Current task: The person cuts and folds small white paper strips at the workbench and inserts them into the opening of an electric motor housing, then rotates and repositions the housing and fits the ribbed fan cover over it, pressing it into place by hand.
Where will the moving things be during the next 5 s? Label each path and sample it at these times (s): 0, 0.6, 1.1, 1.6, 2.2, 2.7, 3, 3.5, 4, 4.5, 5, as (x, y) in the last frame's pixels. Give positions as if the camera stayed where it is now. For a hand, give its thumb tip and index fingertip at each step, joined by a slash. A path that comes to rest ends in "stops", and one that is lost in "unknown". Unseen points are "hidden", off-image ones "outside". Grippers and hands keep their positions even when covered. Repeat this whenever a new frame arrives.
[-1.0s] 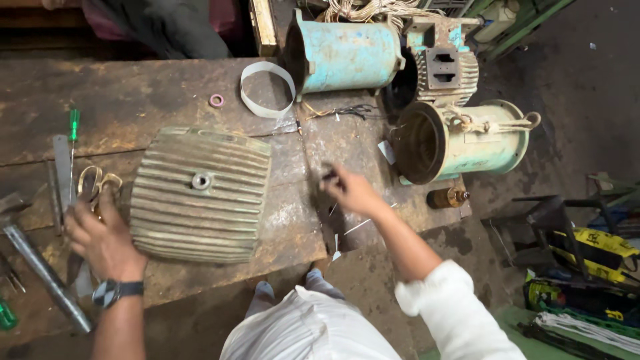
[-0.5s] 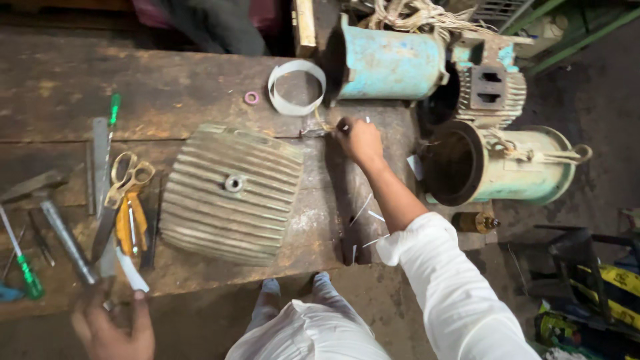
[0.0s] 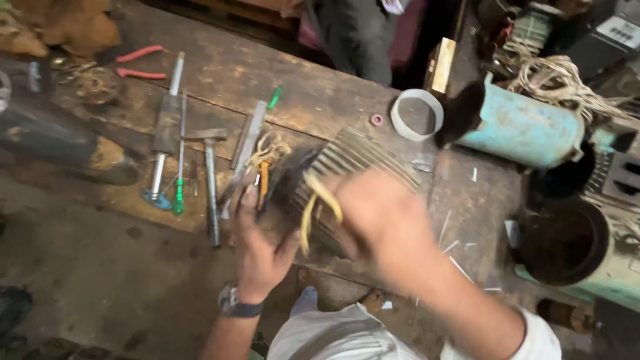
ribbed grey-green motor housing: (352, 175) (352, 175) (353, 198) (363, 200) (380, 210) (364, 201) (361, 199) (353, 197) stops
bunch of black and yellow wire scraps: (324, 208) (193, 159) stops
left hand: (294, 230)/(252, 195) (201, 176)/(168, 169) (290, 179)/(289, 193) (280, 175)/(283, 182) (289, 168)/(288, 159) (278, 170)/(280, 173) (278, 178)/(280, 184) (280, 183)/(282, 205) (278, 181)/(281, 202) stops
right hand: (347, 216)/(333, 182) (481, 238)/(404, 212) (414, 329)/(422, 303) (432, 336)/(435, 312) (475, 331)/(477, 303) (477, 323)/(480, 300) (462, 305)/(465, 284) (419, 305)/(421, 283) (638, 326)/outside (387, 272)/(388, 244) (513, 239)/(437, 225)

